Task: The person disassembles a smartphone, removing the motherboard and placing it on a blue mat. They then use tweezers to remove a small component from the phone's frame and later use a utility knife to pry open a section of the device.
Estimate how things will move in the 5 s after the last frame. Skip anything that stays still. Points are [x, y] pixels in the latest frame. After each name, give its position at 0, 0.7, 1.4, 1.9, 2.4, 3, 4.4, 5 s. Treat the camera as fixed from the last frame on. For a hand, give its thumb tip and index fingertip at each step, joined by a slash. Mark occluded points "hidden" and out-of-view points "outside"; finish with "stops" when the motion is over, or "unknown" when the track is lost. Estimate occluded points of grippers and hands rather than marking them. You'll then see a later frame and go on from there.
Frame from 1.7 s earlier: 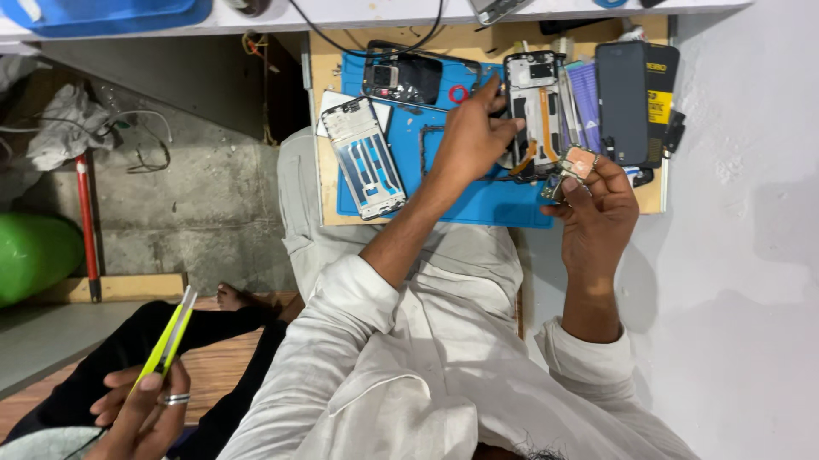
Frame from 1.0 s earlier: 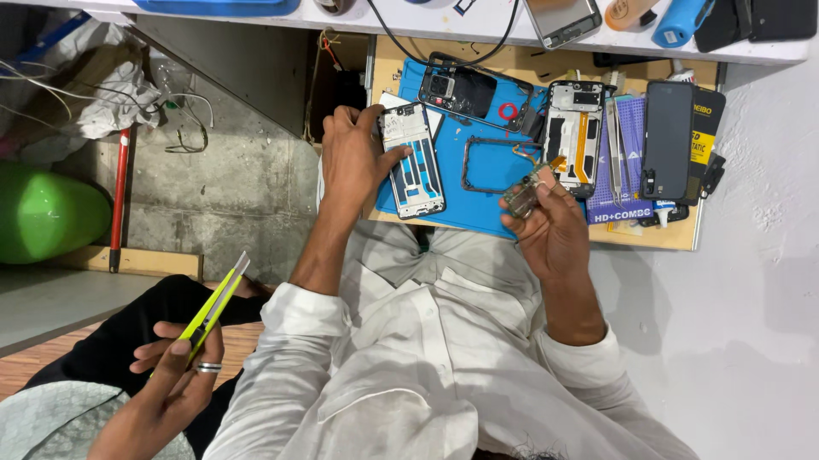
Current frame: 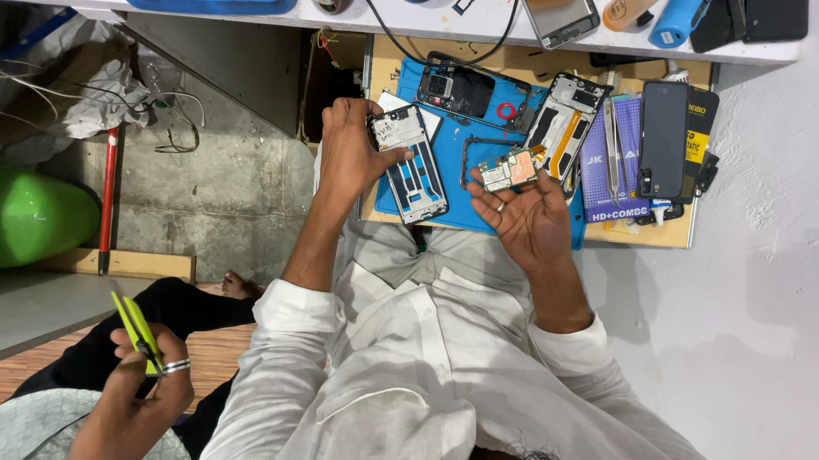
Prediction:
phone display frame with blue strips: [409, 165] [417, 179] [447, 223] [450, 240] [447, 247] stops
green phone motherboard: [507, 170] [524, 174] [527, 199] [500, 227] [426, 222] stops
left hand: [407, 158]/[376, 111] [408, 164]/[395, 119] [422, 196]/[445, 158] [364, 185]/[446, 165] [367, 199]/[451, 174] [366, 199]/[447, 174] [371, 202]/[449, 180] [370, 202]/[449, 180]
right hand: [545, 169]/[499, 156] [567, 176]/[516, 156] [582, 204]/[519, 177] [520, 260]/[509, 205] [421, 257]/[444, 215] [414, 256]/[436, 216] [408, 263]/[432, 217] [409, 264]/[428, 227]

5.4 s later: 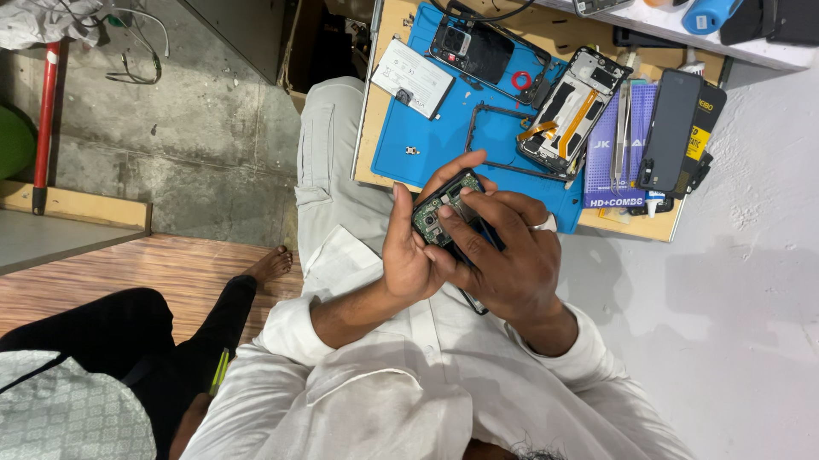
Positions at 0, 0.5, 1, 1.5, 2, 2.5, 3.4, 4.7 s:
phone display frame with blue strips: [465, 239] [463, 248] [464, 249] [462, 249] [462, 254] [461, 253] [452, 253] [446, 257]
green phone motherboard: [445, 210] [443, 219] [444, 219] [443, 220] [443, 225] [441, 223] [559, 179] [539, 185]
left hand: [389, 180]/[477, 158] [384, 192]/[475, 165] [384, 193]/[475, 166] [386, 195]/[474, 162] [385, 201]/[473, 165] [382, 197]/[473, 165] [367, 158]/[456, 147] [360, 157]/[456, 153]
right hand: [421, 251]/[444, 211] [420, 264]/[462, 216] [420, 263]/[460, 216] [419, 263]/[458, 215] [420, 266]/[459, 224] [417, 267]/[461, 219] [628, 193]/[564, 171] [602, 183]/[536, 168]

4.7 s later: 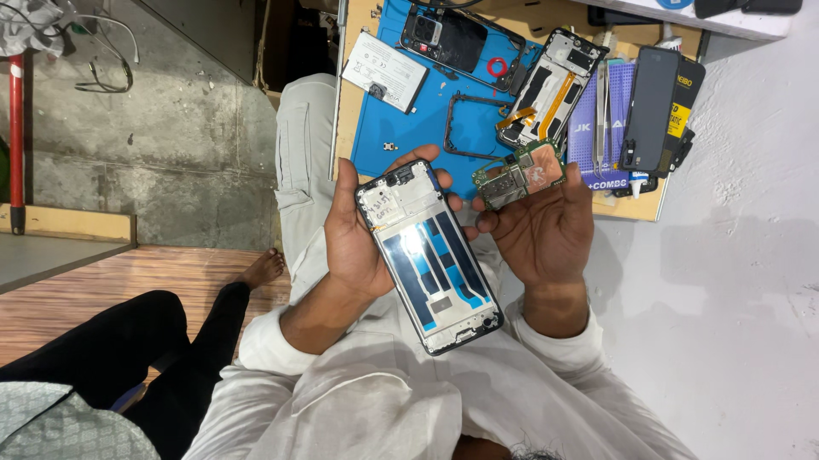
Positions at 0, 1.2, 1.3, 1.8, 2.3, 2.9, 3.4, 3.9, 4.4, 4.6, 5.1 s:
green phone motherboard: [520, 176] [414, 214] [413, 213] [408, 210] stops
left hand: [334, 159]/[432, 149] [344, 173]/[434, 154] stops
right hand: [582, 171]/[515, 159] [400, 260]/[439, 204] [398, 260]/[433, 209] [391, 257]/[429, 206] [392, 259]/[426, 205] [393, 258]/[411, 222] [387, 256]/[416, 204] [389, 256]/[410, 217] [388, 260]/[422, 205] stops

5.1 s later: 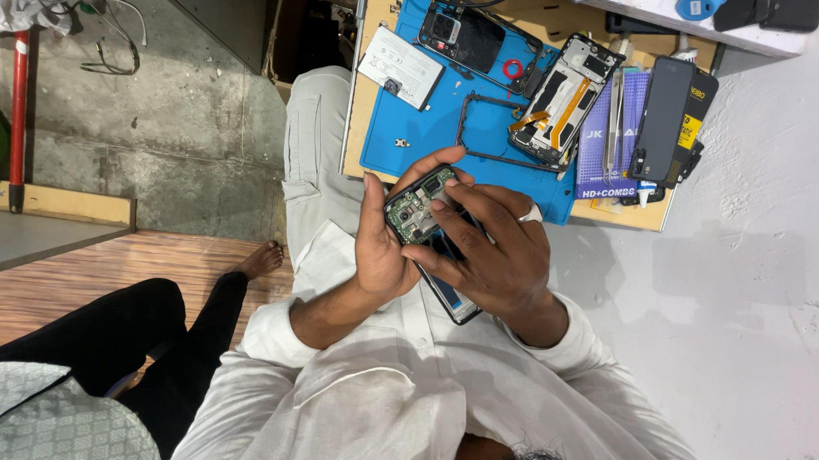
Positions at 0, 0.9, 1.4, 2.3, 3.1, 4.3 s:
phone display frame with blue strips: [444, 245] [444, 246] [444, 246] [441, 245] [436, 248] [452, 268]
green phone motherboard: [421, 207] [422, 209] [423, 209] [525, 188] [555, 122] [561, 117]
left hand: [358, 171]/[453, 153] [360, 176]/[454, 156] [359, 178]/[453, 156] [355, 158]/[449, 145] [360, 144]/[451, 141] [410, 182]/[459, 186]
right hand: [400, 256]/[438, 205] [400, 255]/[438, 205] [399, 256]/[440, 207] [545, 240]/[537, 179] [535, 139]/[563, 130] [425, 212]/[433, 205]

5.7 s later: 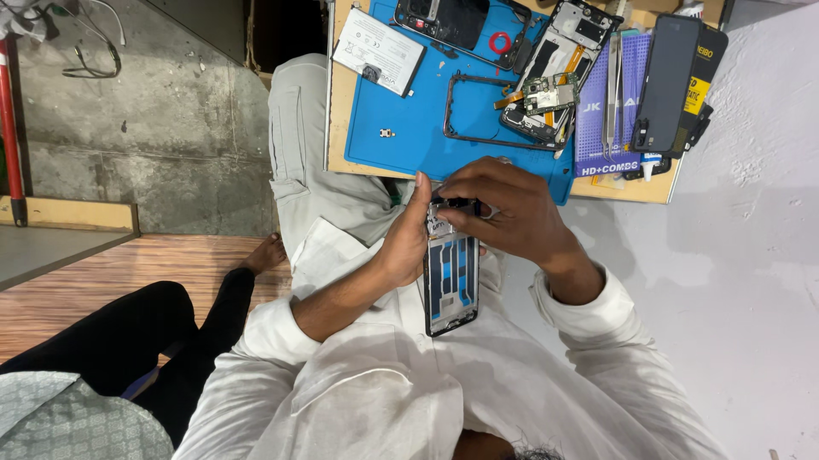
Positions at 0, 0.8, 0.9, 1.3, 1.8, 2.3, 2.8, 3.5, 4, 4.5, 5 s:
phone display frame with blue strips: [452, 262] [450, 264] [450, 263] [447, 257] [344, 236] [313, 257] [298, 262] [278, 211] [249, 202] [362, 210] [400, 198]
yellow-green utility knife: hidden hidden hidden hidden hidden hidden outside [64, 293] [163, 250] [392, 184] [473, 175]
left hand: [414, 176]/[466, 183] [416, 184]/[466, 197] [417, 180]/[473, 209] [400, 172]/[451, 175] [253, 186]/[327, 161] [241, 190]/[312, 178] [258, 229]/[252, 207] [167, 270]/[133, 304] [199, 273]/[162, 286] [370, 190]/[350, 135] [420, 181]/[411, 125]
right hand: [443, 219]/[447, 196] [441, 213]/[443, 204] [440, 214]/[444, 204] [428, 199]/[442, 200] [403, 111]/[408, 111] [342, 137]/[349, 121] [66, 335]/outside [78, 286]/[10, 211] [183, 252]/[164, 235] [410, 163]/[380, 155] [475, 183]/[464, 157]

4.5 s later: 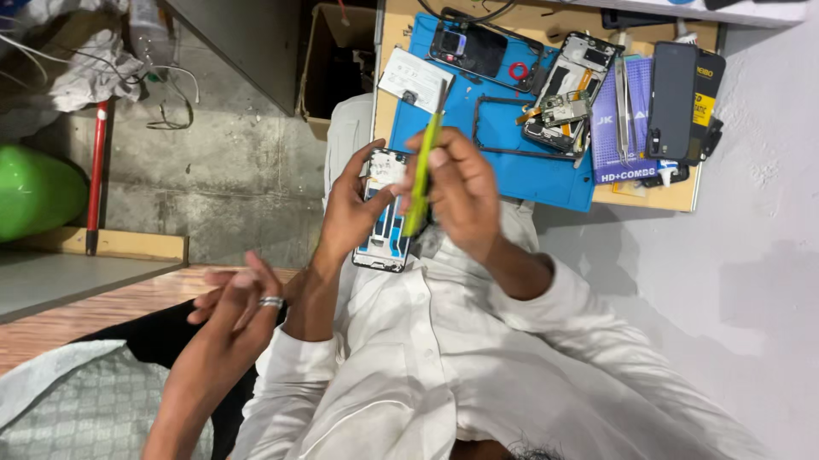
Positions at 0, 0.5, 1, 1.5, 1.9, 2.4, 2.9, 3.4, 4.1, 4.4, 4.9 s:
phone display frame with blue strips: [388, 211] [423, 204] [421, 209] [425, 205] [426, 207] [435, 185] stops
yellow-green utility knife: [422, 172] [492, 187] [486, 187] [511, 202] [509, 203] [466, 183] stops
left hand: [397, 192]/[382, 144] [442, 189]/[436, 139] [443, 192]/[432, 143] [441, 188]/[432, 142] [444, 193]/[431, 143] [443, 205]/[432, 137] [443, 206]/[427, 141] stops
right hand: [439, 154]/[413, 147] [494, 193]/[485, 168] [487, 186]/[483, 179] [476, 183]/[481, 187] [473, 183]/[480, 188] [468, 186]/[476, 189] [466, 186]/[474, 192] [468, 188]/[472, 192] [462, 180]/[469, 193] stops

